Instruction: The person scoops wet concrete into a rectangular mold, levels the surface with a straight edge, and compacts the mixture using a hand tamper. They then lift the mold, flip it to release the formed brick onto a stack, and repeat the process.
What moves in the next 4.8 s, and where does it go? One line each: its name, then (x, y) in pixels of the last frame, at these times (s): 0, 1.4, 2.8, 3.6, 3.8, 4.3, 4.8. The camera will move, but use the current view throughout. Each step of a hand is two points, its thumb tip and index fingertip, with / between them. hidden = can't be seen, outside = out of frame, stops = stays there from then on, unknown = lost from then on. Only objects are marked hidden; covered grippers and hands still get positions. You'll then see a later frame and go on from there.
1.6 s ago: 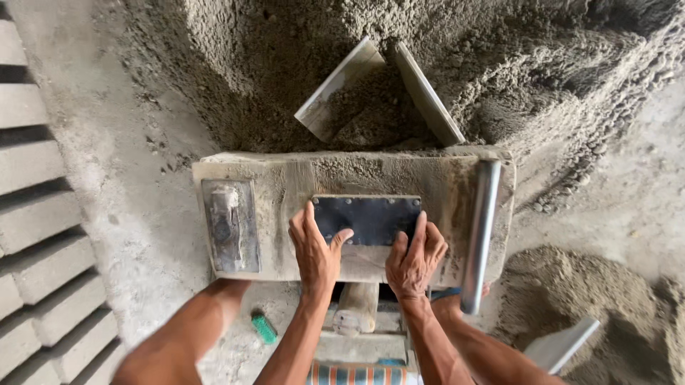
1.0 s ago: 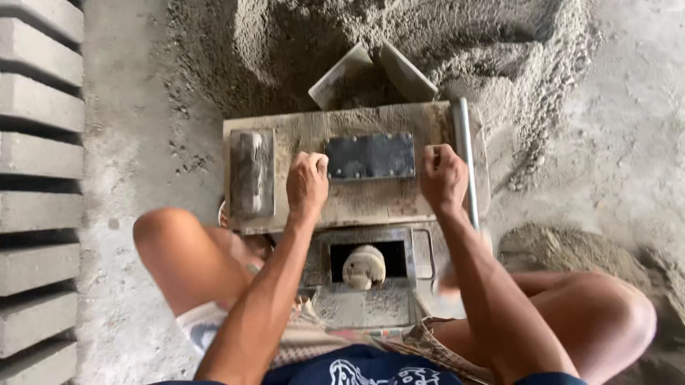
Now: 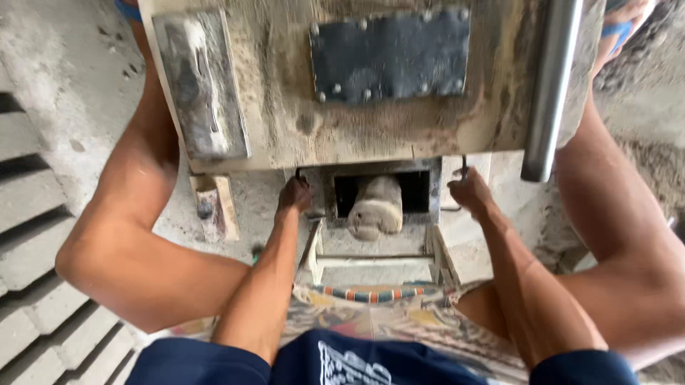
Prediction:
rectangular steel brick mold with handles: (382, 194) (393, 64) stops
left hand: (309, 188)/(307, 195) outside outside outside outside outside outside
right hand: (452, 193)/(454, 183) outside outside outside outside outside outside

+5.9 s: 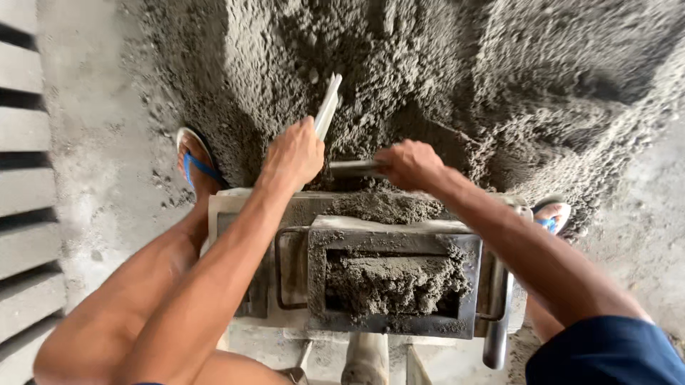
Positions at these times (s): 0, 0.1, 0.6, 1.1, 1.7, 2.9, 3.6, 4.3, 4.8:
cement-stained metal scoop plate: (324, 118) (322, 116) (315, 116) (335, 220) (349, 267) (352, 262) (278, 253) (396, 115) (376, 144)
cement-stained metal scoop plate: (366, 169) (367, 161) (379, 179) (375, 268) (467, 261) (426, 275) (568, 311) (437, 113) (451, 146)
left hand: (318, 148)/(313, 135) (316, 143)/(310, 129) (308, 148)/(300, 128) (319, 285)/(310, 247) (344, 334)/(338, 307) (370, 327)/(348, 291) (267, 317)/(278, 267) (372, 143)/(373, 130) (241, 167)/(246, 169)
right hand: (390, 181)/(379, 170) (387, 177)/(383, 169) (397, 185)/(400, 188) (417, 285)/(394, 276) (478, 342)/(475, 326) (434, 337)/(432, 319) (554, 351)/(553, 360) (446, 159)/(464, 130) (358, 164)/(373, 172)

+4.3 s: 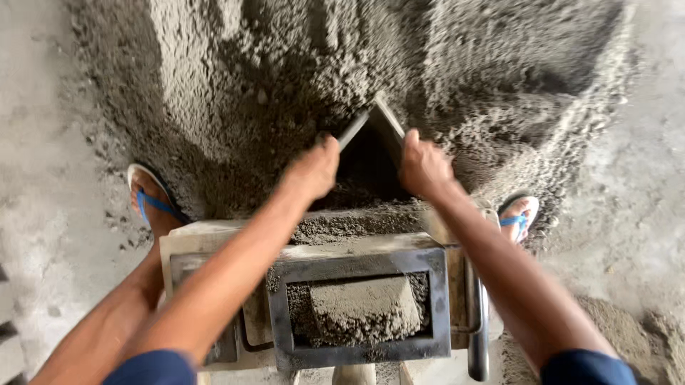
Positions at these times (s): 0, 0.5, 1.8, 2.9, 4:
cement-stained metal scoop plate: (350, 133) (336, 165) stops
cement-stained metal scoop plate: (393, 125) (406, 162) stops
wooden hand tamper: hidden hidden outside (379, 329) (359, 314)
shiny steel rod: (478, 310) (478, 310) hidden (546, 354) outside
left hand: (330, 164)/(330, 150) (187, 210)/(195, 211) outside (425, 348)/(410, 316) (329, 362)/(320, 294)
right hand: (408, 170)/(421, 139) (308, 194)/(327, 198) (118, 327)/(157, 319) (538, 314)/(527, 310) outside

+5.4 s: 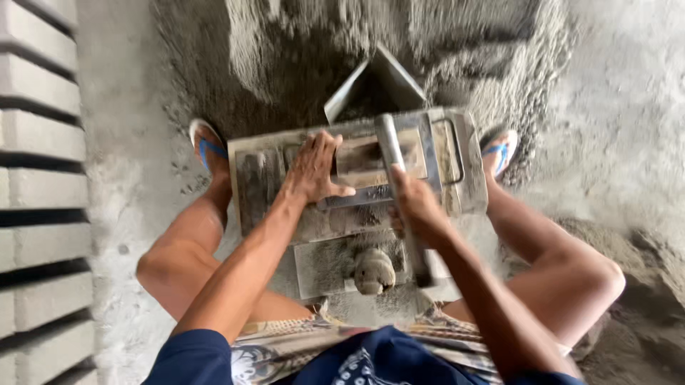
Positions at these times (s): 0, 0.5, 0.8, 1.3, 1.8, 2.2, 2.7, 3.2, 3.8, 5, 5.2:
wooden hand tamper: (370, 158) (373, 156) (370, 159) (376, 154) (374, 151) (236, 148) (185, 305) hidden hidden hidden hidden
shiny steel rod: (404, 200) (406, 198) (419, 150) (454, 177) (447, 166) stops
smooth gray leveling scraper: hidden hidden hidden hidden hidden hidden hidden hidden hidden (616, 309) (502, 279)
left hand: (352, 194)/(340, 135) (355, 192)/(343, 133) (352, 197)/(339, 138) (402, 181)/(384, 140) (396, 177)/(383, 142) (268, 157)/(243, 134) (220, 290)/(196, 282) (207, 146)/(195, 132) (387, 160)/(401, 137) (601, 274)/(594, 263) (597, 269)/(586, 257)
right hand: (397, 161)/(393, 194) (401, 166)/(389, 190) (407, 165)/(396, 188) (468, 163)/(464, 169) (463, 159)/(460, 161) (264, 135)/(262, 136) (195, 291)/(194, 288) (235, 142)/(226, 131) (456, 164)/(451, 137) (605, 315)/(613, 318) (507, 285)/(498, 299)

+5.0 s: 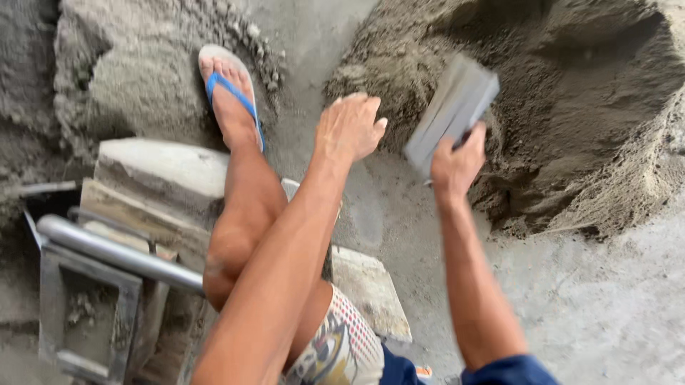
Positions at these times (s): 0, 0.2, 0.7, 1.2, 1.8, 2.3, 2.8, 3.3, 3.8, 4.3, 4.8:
smooth gray leveling scraper: (453, 115) (373, 181) (403, 144) (293, 110) outside outside outside outside outside outside outside
left hand: (383, 126)/(375, 113) (378, 121)/(370, 110) (387, 112)/(379, 98) (157, 135)/(154, 84) outside/(11, 375) outside outside/(2, 382) outside/(8, 376) outside outside outside
right hand: (447, 138)/(461, 126) (376, 187)/(393, 195) (392, 151)/(404, 160) (321, 117)/(351, 109) (73, 382)/(83, 355) outside (62, 362)/(12, 325) (74, 245)/(68, 210) (19, 295)/outside (75, 338)/(59, 321) outside/(55, 354)

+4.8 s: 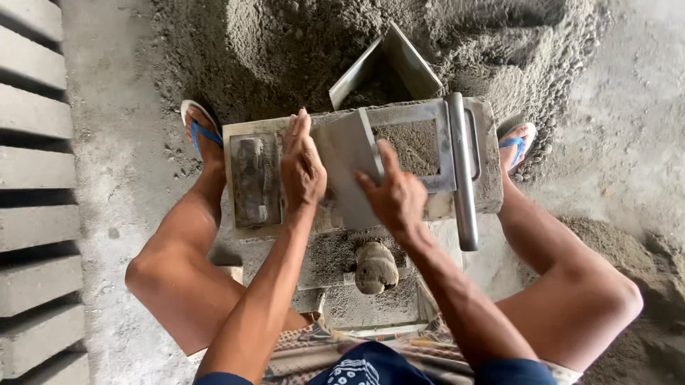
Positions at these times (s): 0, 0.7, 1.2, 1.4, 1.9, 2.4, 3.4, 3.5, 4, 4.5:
shiny steel rod: (462, 171) (462, 171) (462, 171) (462, 171) (462, 171) (462, 171) (462, 171) (471, 179) (466, 181) (474, 199)
smooth gray leveling scraper: (352, 169) (471, 81) (543, 145) outside (668, 330) outside hidden hidden hidden hidden
metal press plate with handle: (256, 180) (256, 180) (256, 180) (256, 180) (256, 180) (256, 180) (279, 164) (312, 162) (390, 159) (387, 157)
left hand: (309, 148)/(310, 123) (342, 147)/(340, 119) (409, 141)/(414, 128) (582, 179)/(567, 174) (655, 292)/(664, 284) (553, 189)/(543, 171) (296, 166)/(268, 159) (327, 166)/(300, 151) (413, 179)/(399, 151) (421, 177)/(406, 138)
right hand: (357, 182)/(380, 154) (461, 113)/(479, 99) (515, 167)/(540, 151) outside (668, 332)/(681, 318) (569, 201)/(574, 201) (506, 173)/(502, 176) (494, 174)/(490, 179) (487, 177)/(478, 182) (494, 190)/(496, 177)

